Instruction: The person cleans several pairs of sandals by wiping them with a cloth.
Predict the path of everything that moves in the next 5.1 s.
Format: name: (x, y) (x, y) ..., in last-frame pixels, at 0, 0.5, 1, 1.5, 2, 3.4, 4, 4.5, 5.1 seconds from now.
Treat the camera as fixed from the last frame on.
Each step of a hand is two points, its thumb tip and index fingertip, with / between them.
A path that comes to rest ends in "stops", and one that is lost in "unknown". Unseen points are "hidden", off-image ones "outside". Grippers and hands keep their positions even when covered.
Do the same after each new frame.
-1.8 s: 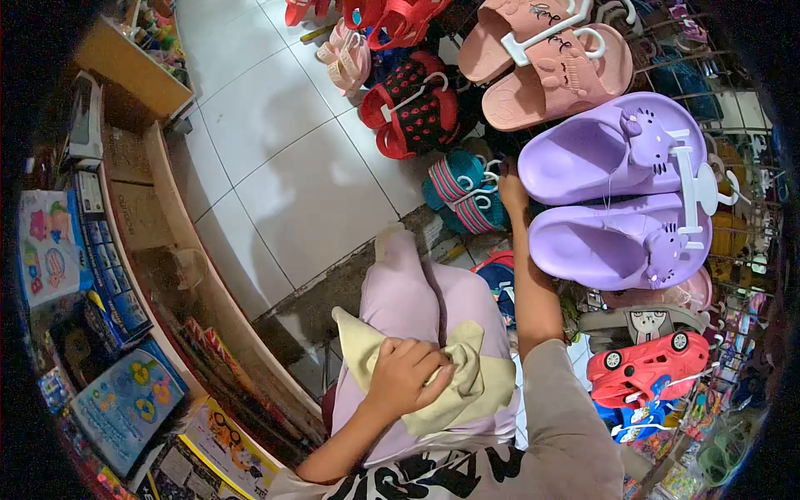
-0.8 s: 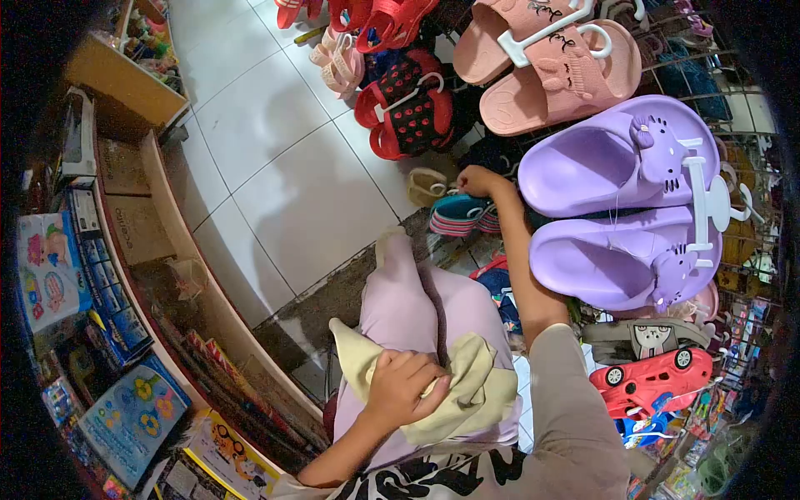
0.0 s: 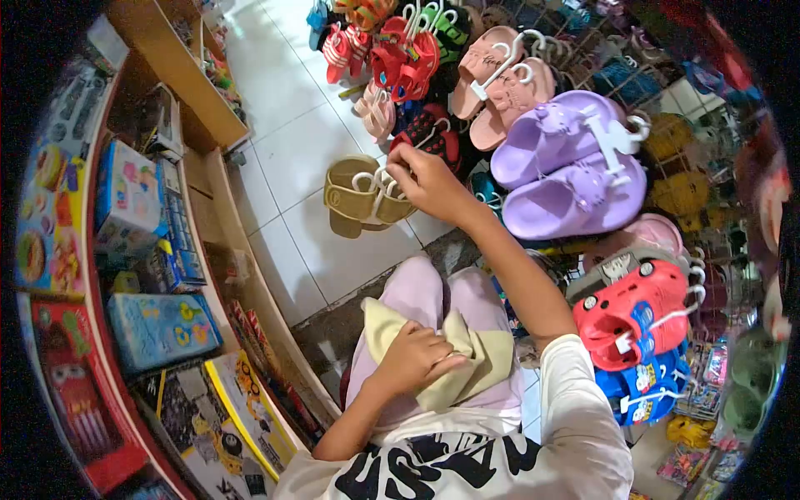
pale yellow cloth: (472, 356) (479, 428) stops
tan slide sandal: (349, 196) (433, 348) (431, 378) (395, 318) (436, 346) (425, 344) stops
tan slide sandal: (390, 200) (531, 378) (530, 411) (581, 411) (538, 364) (498, 348) stops
white plastic sandal hanger: (378, 194) (502, 389) (516, 444) (581, 434) (533, 352) (482, 338) (475, 366) (445, 208) (477, 211)
left hand: (463, 367)/(447, 359) (424, 391)/(389, 391) (421, 415)/(398, 403) (378, 336)/(344, 324) (441, 358)/(424, 316) (490, 399)/(479, 379) (479, 409)/(477, 386) (477, 408)/(475, 381) (474, 405)/(471, 374)
right hand: (390, 169)/(391, 166) (543, 326)/(540, 294) (537, 415)/(532, 399) (649, 381)/(642, 360) (580, 267)/(569, 252) (480, 281)/(474, 286) (489, 312)/(486, 308) (451, 215)/(456, 200) (489, 205)/(494, 194)

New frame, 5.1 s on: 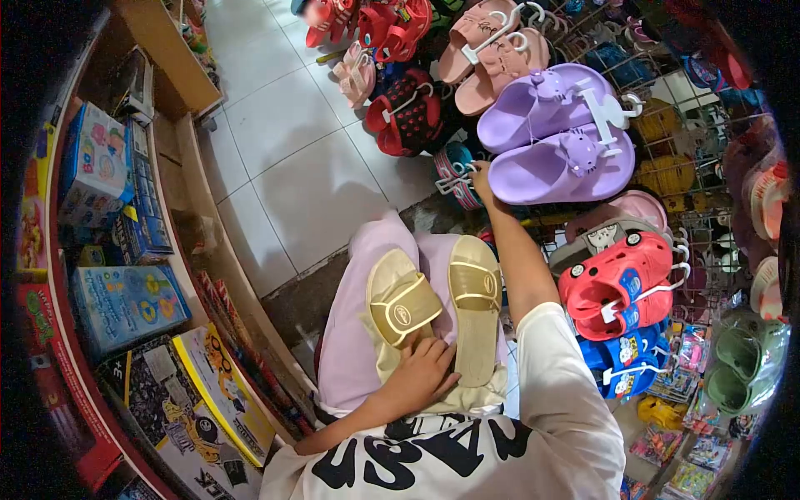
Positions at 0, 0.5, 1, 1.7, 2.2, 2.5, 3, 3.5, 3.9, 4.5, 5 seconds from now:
pale yellow cloth: (462, 396) (462, 396) (453, 413) (519, 428) (520, 404) (524, 403) (562, 407) (587, 410) (595, 402) (571, 398) (482, 346)
tan slide sandal: (404, 306) (404, 306) (431, 361) (477, 432) stops
tan slide sandal: (475, 306) (475, 306) (475, 306) (466, 313) (471, 315) (468, 322) (479, 326) (486, 261) (508, 319) (470, 341) (480, 386)
left hand: (458, 377)/(455, 344) (426, 379)/(434, 373) (429, 313)/(436, 289) (444, 316)/(465, 270) (466, 315)/(444, 272) (462, 318)/(430, 274) (435, 301)/(395, 310) (395, 260)/(387, 259) (434, 307)/(423, 310) (430, 319)/(381, 318) (443, 357)/(437, 338)
right hand: (468, 174)/(473, 163) (492, 239)/(497, 226) (453, 424)/(453, 413) (551, 421)/(548, 416) (561, 395)/(556, 391) (565, 394)/(560, 389) (604, 403)/(597, 395) (641, 411)/(633, 403) (640, 406)/(633, 396) (602, 393)/(597, 385) (486, 368)/(492, 342)

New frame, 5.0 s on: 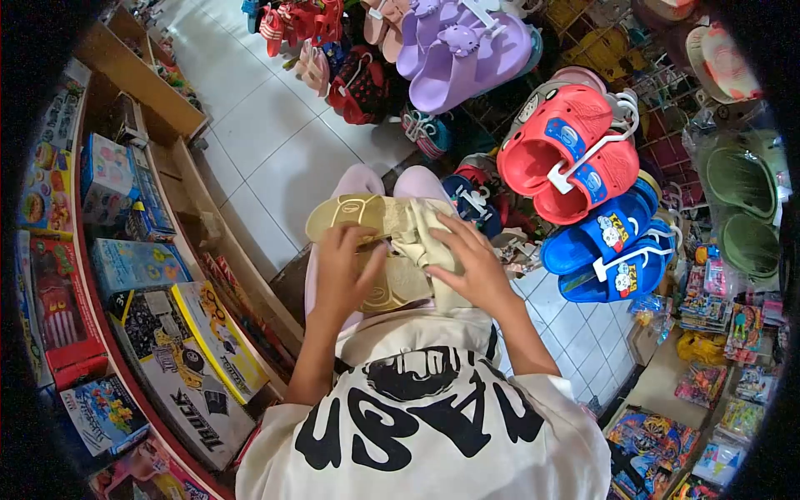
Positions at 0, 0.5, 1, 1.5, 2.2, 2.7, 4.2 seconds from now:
pale yellow cloth: (431, 244) (479, 256) (480, 259) (532, 265) (483, 288) (517, 280) (486, 267)
left hand: (382, 250)/(371, 230) (484, 231)/(469, 225) (524, 226)/(509, 222) (514, 221)/(503, 199) (536, 261)/(556, 251) (367, 256)/(358, 218) (396, 306)/(385, 252)
right hand: (436, 262)/(434, 231) (521, 231)/(511, 215) (518, 247)/(528, 227) (563, 276)/(562, 257) (512, 335)/(552, 205) (526, 270)/(520, 231) (435, 287)/(415, 265)

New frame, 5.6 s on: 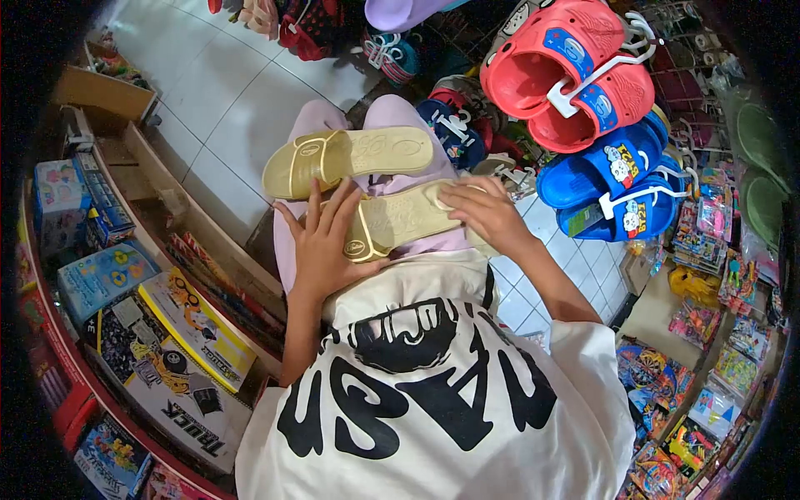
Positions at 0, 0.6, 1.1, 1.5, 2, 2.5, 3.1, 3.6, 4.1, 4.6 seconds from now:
pale yellow cloth: (475, 212) (486, 195) (502, 214) (506, 238) (497, 212) (460, 209) (462, 195) (472, 188) (452, 203) (480, 182)
tan slide sandal: (398, 219) (396, 217) (395, 219) (395, 214) (395, 217) (390, 219) (382, 220) (382, 219) stops
right hand: (451, 223)/(440, 198) (447, 233)/(426, 219) (454, 238)/(430, 211) (509, 223)/(501, 197) (470, 247)/(454, 233) (466, 236)/(449, 210) (452, 222)/(440, 197) (447, 204)/(436, 181) (431, 206)/(421, 188) (423, 207)/(406, 192)

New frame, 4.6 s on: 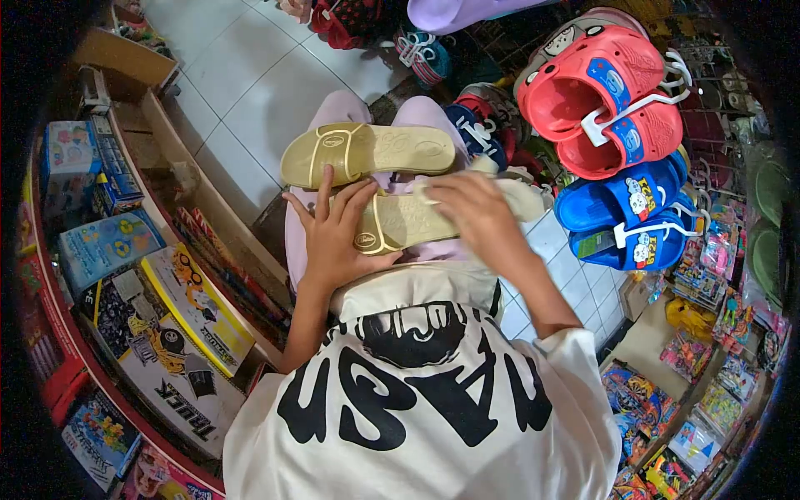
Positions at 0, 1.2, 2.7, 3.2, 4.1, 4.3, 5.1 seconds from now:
pale yellow cloth: (506, 197) (457, 204) (463, 210) (463, 207) (461, 220) (468, 219) (503, 249)
tan slide sandal: (405, 220) (372, 225) (377, 233) (376, 229) (394, 229) (381, 226) (416, 233)
left hand: (395, 251)/(375, 188) (389, 258)/(362, 197) (383, 244)/(306, 194) (355, 224)/(313, 191) (363, 219)/(354, 203) (368, 210)/(351, 199) (374, 254)/(391, 222)
right hand: (447, 216)/(432, 198) (394, 237)/(374, 229) (389, 216)/(365, 200) (396, 220)/(378, 200) (431, 227)/(423, 209) (403, 245)/(388, 236) (499, 217)/(490, 204)

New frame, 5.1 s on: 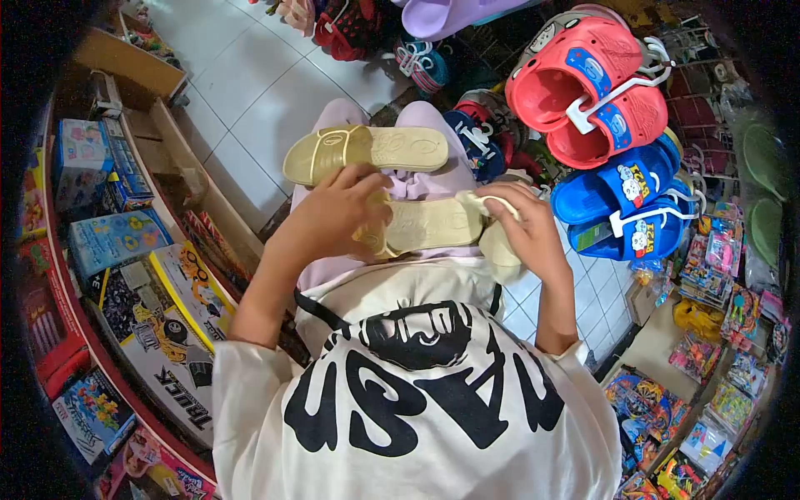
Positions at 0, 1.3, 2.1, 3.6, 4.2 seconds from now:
pale yellow cloth: (498, 237) (473, 212) (469, 212) (448, 231) (496, 202)
tan slide sandal: (412, 226) (353, 181) (358, 182) (350, 189) (391, 200)
left hand: (372, 247)/(389, 216) (358, 175)/(370, 148) (368, 166)/(369, 141) (371, 214)/(362, 163) (388, 272)/(392, 252)
right hand: (491, 206)/(483, 195) (429, 238)/(411, 226) (431, 197)/(414, 170) (448, 224)/(432, 202) (505, 180)/(502, 156)

